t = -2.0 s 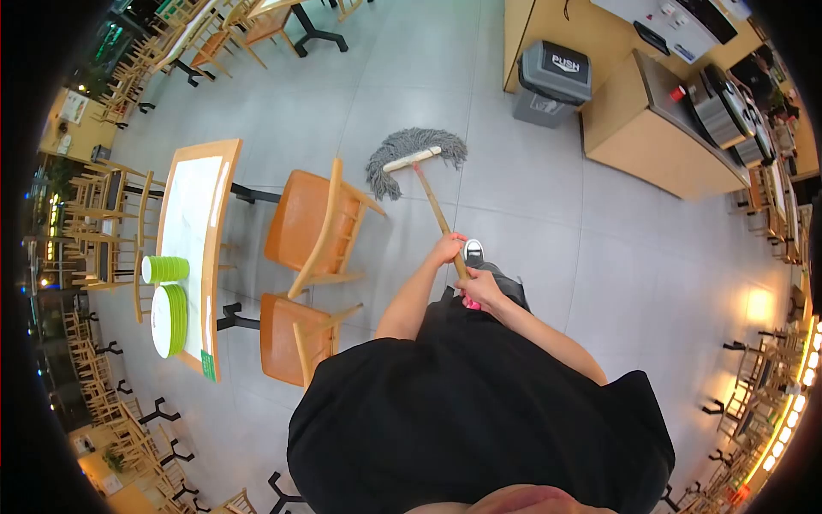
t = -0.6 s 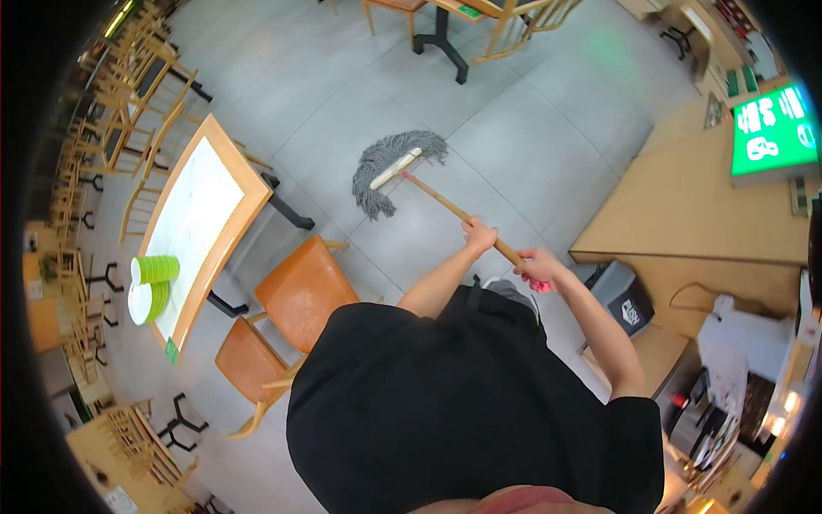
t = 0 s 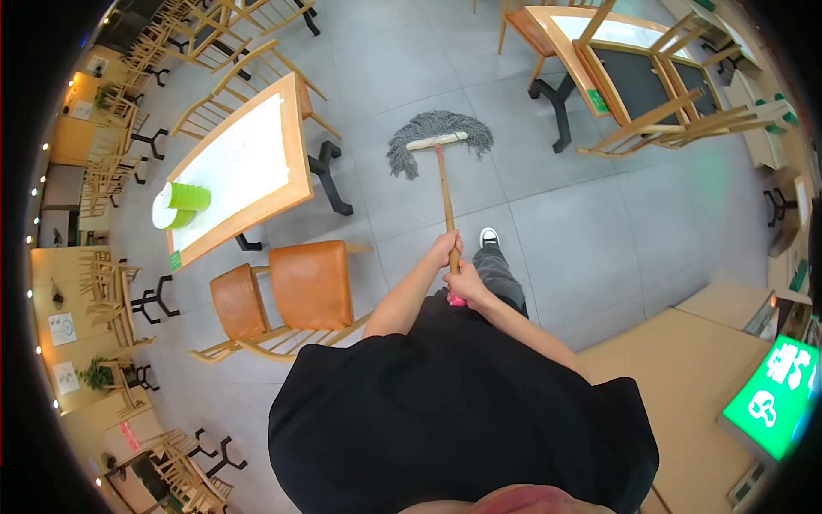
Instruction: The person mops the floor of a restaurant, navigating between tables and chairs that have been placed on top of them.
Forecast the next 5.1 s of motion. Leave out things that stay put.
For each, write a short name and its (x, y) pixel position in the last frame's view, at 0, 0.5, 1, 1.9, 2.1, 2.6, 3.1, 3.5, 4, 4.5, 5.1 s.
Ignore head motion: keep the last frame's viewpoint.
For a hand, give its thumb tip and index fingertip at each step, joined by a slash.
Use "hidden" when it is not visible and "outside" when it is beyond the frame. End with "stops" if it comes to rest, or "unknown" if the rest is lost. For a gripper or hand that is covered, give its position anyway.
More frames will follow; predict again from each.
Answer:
gray string mop with wooden handle: (443, 173) (441, 100) (390, 28) (410, 9) (430, 13) outside outside (413, 3) outside (384, 2) outside
left hand: (458, 230)/(457, 236) (463, 160)/(463, 165) (424, 75)/(424, 75) (454, 58)/(455, 58) (476, 66)/(477, 67) (435, 26)/(434, 26) (401, 25)/(401, 27) (459, 44)/(461, 50) (386, 24)/(387, 26) (441, 41)/(436, 43) (452, 35)/(451, 34)
right hand: (445, 277)/(448, 268) (456, 178)/(457, 172) (405, 65)/(412, 65) (447, 20)/(448, 27) (476, 31)/(477, 38) (429, 2)/(433, 8) (388, 10)/(393, 11) (455, 20)/(462, 28) (368, 17)/(373, 15) (426, 20)/(433, 18) (438, 9)/(446, 14)

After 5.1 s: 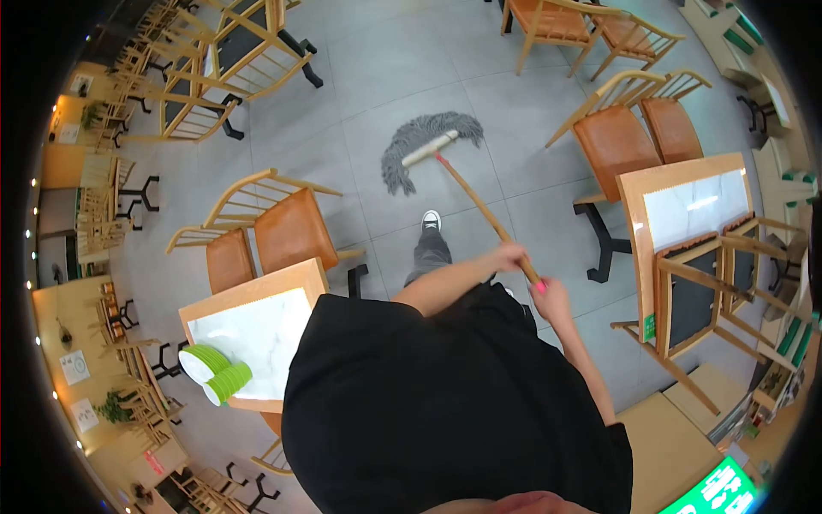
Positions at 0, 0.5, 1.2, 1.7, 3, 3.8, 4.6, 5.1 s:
gray string mop with wooden handle: (455, 175) (418, 135) (428, 201) (360, 197) (357, 219) (405, 209) (312, 111) (297, 63)
left hand: (529, 256)/(528, 255) (471, 199)/(471, 200) (500, 218)/(499, 217) (428, 206)/(427, 206) (421, 229)/(421, 229) (465, 239)/(457, 241) (361, 135)/(363, 138) (339, 79)/(340, 79)
right hand: (533, 286)/(540, 284) (472, 230)/(474, 227) (557, 272)/(555, 265) (468, 241)/(465, 234) (450, 277)/(452, 265) (491, 297)/(499, 288) (342, 143)/(353, 147) (327, 61)/(336, 63)

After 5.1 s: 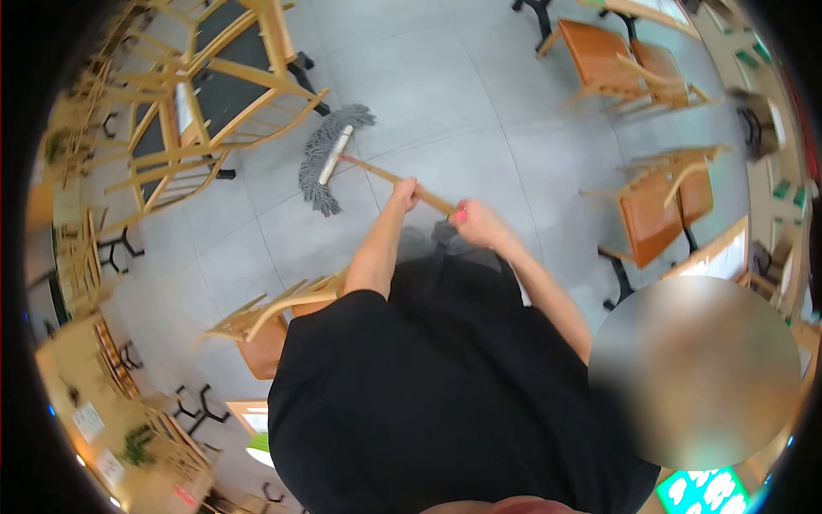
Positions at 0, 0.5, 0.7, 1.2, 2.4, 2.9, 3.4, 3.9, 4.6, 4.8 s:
gray string mop with wooden handle: (363, 166) (438, 126) (473, 175) (432, 359) (542, 406) (566, 403) (528, 454) (534, 468) (552, 442) (536, 467)
left hand: (414, 175)/(415, 176) (462, 222)/(462, 221) (441, 266)/(444, 262) (368, 336)/(367, 336) (550, 370)/(552, 366) (575, 378)/(577, 374) (533, 444)/(534, 440) (547, 450)/(549, 447) (566, 420)/(566, 408) (540, 450)/(536, 444)
right hand: (454, 219)/(461, 216) (455, 271)/(465, 263) (393, 316)/(410, 312) (310, 349)/(321, 356) (545, 360)/(543, 355) (560, 361)/(558, 361) (522, 415)/(519, 416) (541, 437)/(540, 434) (559, 404)/(555, 401) (540, 438)/(538, 434)

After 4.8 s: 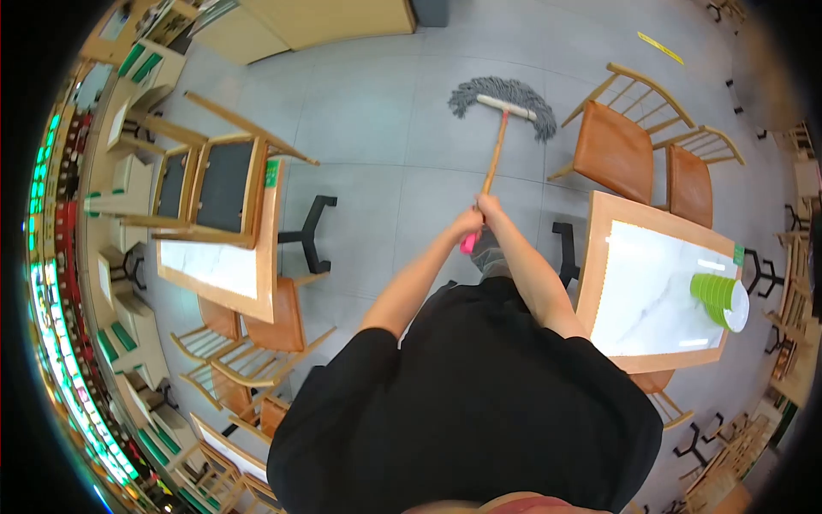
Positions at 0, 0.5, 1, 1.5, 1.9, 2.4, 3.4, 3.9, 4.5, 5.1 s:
gray string mop with wooden handle: (500, 137) (497, 135) (432, 232) (494, 115) (483, 133) (439, 232) (473, 152) (428, 230) (476, 134) (430, 234)
left hand: (482, 205)/(484, 224) (459, 218)/(457, 235) (405, 352)/(400, 358) (489, 192)/(486, 202) (460, 230)/(455, 239) (406, 359)/(406, 355) (443, 264)/(439, 268) (408, 346)/(408, 348) (473, 205)/(471, 217) (397, 361)/(392, 359)
right hand: (473, 194)/(473, 199) (453, 201)/(454, 202) (405, 320)/(407, 318) (479, 186)/(480, 189) (455, 188)/(455, 191) (417, 305)/(417, 306) (434, 226)/(436, 230) (404, 308)/(409, 311) (464, 185)/(464, 194) (405, 297)/(407, 300)

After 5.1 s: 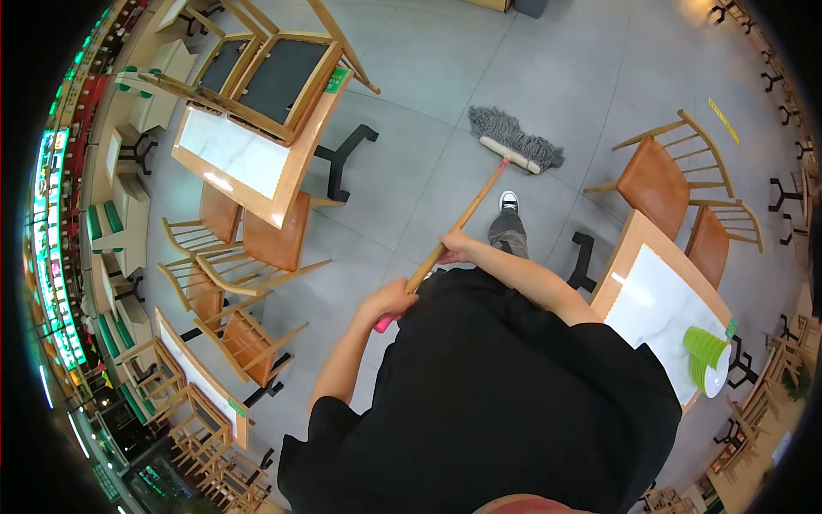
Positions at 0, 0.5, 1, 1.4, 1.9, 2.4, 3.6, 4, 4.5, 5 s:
gray string mop with wooden handle: (489, 184) (553, 137) (577, 131) (511, 176) (568, 132) (585, 127) (582, 163) (597, 157) (535, 199) (610, 152)
left hand: (418, 297)/(411, 295) (489, 212)/(487, 211) (509, 202)/(501, 203) (420, 276)/(413, 275) (499, 201)/(493, 201) (526, 193)/(520, 196) (506, 217)/(500, 217) (533, 226)/(527, 220) (441, 285)/(437, 280) (544, 207)/(539, 202)
right hand: (439, 239)/(438, 243) (497, 186)/(492, 189) (524, 174)/(519, 181) (440, 235)/(463, 227) (509, 174)/(516, 176) (529, 167)/(523, 176) (516, 181)/(519, 181) (535, 190)/(536, 193) (461, 241)/(463, 239) (555, 182)/(552, 185)

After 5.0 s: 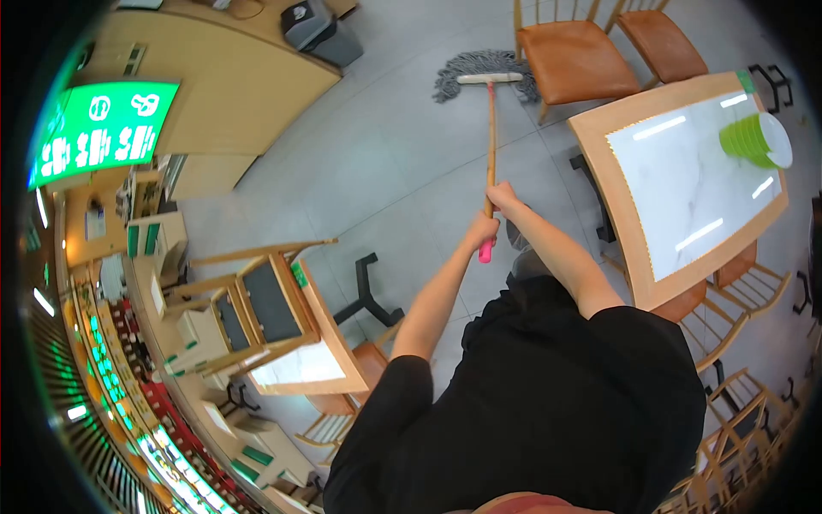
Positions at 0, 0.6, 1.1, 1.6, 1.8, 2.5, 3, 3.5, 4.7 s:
gray string mop with wooden handle: (492, 114) (464, 213) (481, 139) (473, 173) (472, 216) (504, 124) (465, 205) (430, 215) (428, 266)
left hand: (494, 225)/(489, 222) (448, 348)/(444, 342) (480, 244)/(480, 237) (461, 304)/(457, 295) (456, 351)/(453, 342) (509, 230)/(507, 221) (453, 333)/(450, 333) (461, 327)/(457, 328) (458, 412)/(456, 404)
right hand: (486, 191)/(488, 191) (450, 298)/(452, 296) (471, 221)/(473, 224) (455, 247)/(461, 250) (463, 302)/(472, 302) (492, 193)/(498, 189) (455, 275)/(456, 274) (452, 280)/(453, 280) (440, 324)/(452, 323)

